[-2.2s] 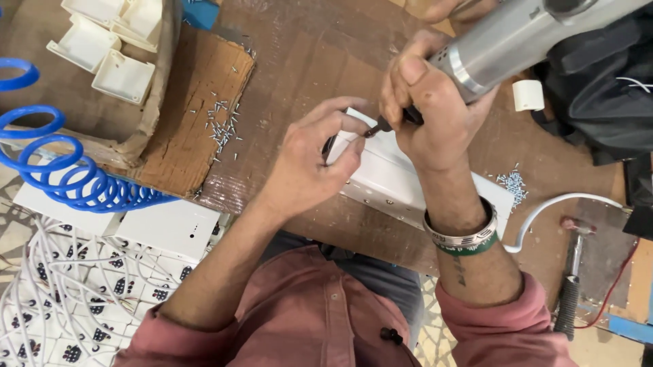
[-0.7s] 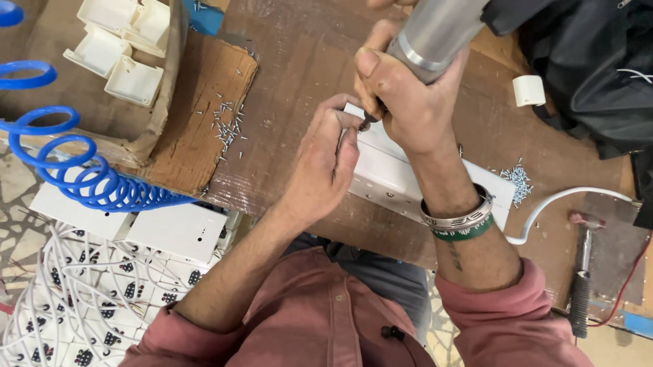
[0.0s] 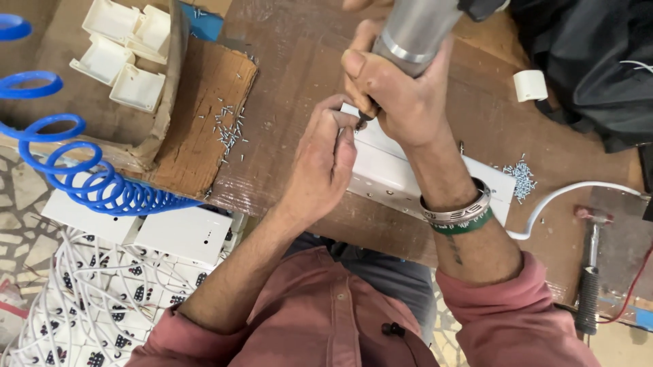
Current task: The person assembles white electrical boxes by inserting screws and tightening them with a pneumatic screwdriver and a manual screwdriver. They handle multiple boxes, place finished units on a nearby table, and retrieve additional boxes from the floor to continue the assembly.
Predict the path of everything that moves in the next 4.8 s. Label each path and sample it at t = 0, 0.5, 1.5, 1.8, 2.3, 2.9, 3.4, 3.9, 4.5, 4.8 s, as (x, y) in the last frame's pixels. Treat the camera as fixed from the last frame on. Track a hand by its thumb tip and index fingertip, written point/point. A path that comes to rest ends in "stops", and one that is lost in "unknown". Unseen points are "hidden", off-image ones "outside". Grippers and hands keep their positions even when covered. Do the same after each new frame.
silver pneumatic screwdriver: (410, 43) (405, 34) (406, 45) (402, 50) (401, 60) (412, 42) (591, 255) (573, 266) stops
white electrical box with cable: (413, 173) (409, 173) (413, 184) (413, 185) (407, 185) (419, 177) (320, 159) (335, 189) (357, 234) (378, 256)
left hand: (347, 135)/(354, 122) (341, 134)/(349, 121) (345, 134)/(353, 114) (344, 132)/(352, 109) (338, 131)/(345, 106) (345, 134)/(346, 102) (265, 129)/(271, 107) unknown
right hand: (354, 57)/(359, 35) (356, 50)/(354, 19) (353, 61)/(358, 31) (352, 67)/(354, 34) (348, 77)/(355, 46) (361, 71)/(372, 32) (565, 255)/(608, 262) (493, 245)/(501, 242) (479, 247)/(467, 234) (534, 259)/(516, 274)

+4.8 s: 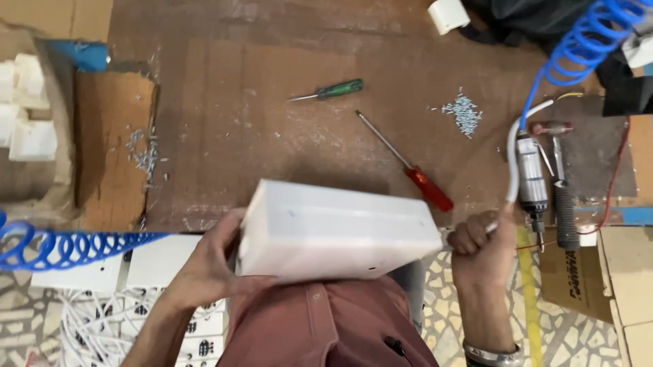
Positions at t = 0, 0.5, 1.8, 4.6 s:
white electrical box with cable: (337, 232) (303, 309) outside hidden
left hand: (271, 279)/(264, 212) (245, 328)/(248, 259) outside (163, 322)/(142, 300)
right hand: (501, 205)/(486, 224) (593, 291)/(550, 307) outside (339, 68)/(354, 62)

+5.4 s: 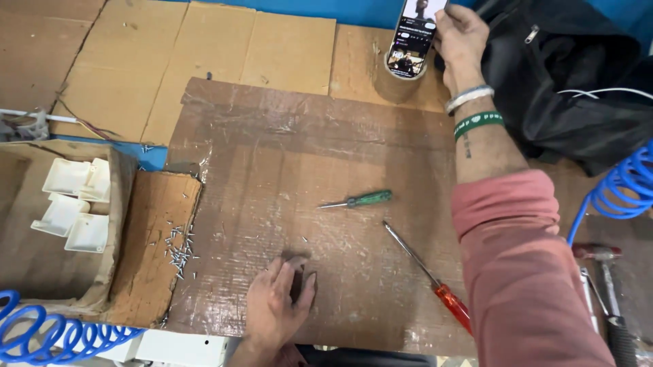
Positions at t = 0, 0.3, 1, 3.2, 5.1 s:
right hand: (438, 10)/(438, 8) (413, 79)/(414, 70) (401, 286)/(405, 277) unknown

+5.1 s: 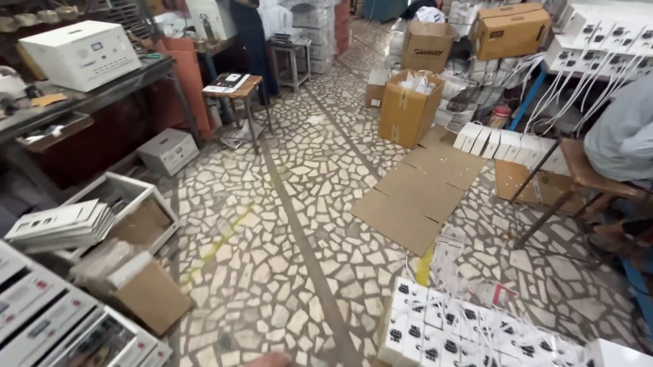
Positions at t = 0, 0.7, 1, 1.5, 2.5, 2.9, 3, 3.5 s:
white electrical box with cable: (466, 138) (466, 138) (466, 138) (466, 138) (466, 138) (492, 178) (492, 178) (481, 179)
white electrical box with cable: (480, 141) (480, 141) (480, 141) (480, 141) (480, 141) (510, 176) stops

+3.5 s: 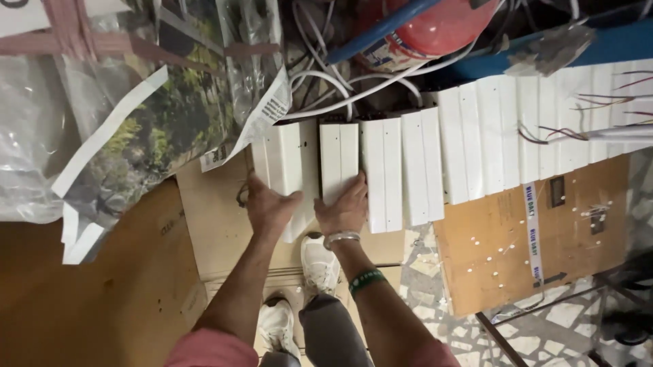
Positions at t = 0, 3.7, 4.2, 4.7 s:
white electrical box with cable: (284, 173) outside outside hidden
white electrical box with cable: (340, 168) hidden outside outside
left hand: (298, 194)/(254, 171) outside outside unknown

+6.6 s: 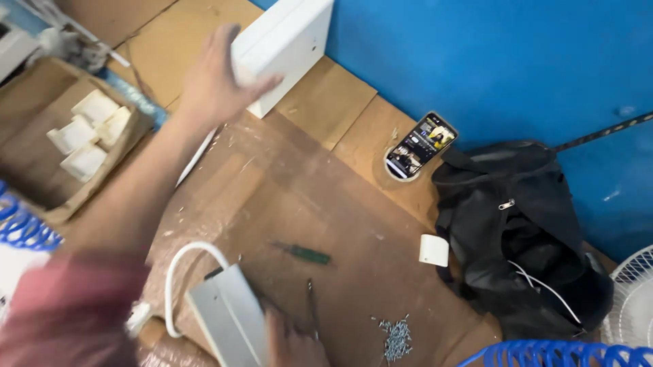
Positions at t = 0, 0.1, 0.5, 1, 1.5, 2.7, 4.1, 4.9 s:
white electrical box with cable: (284, 46) (278, 92) stops
white electrical box with cable: hidden (225, 349) outside outside outside outside (278, 156) (312, 129)
left hand: (273, 85)/(227, 29) (227, 176)/(180, 127) outside outside outside outside (289, 128)/(304, 116) (326, 120)/(310, 61)

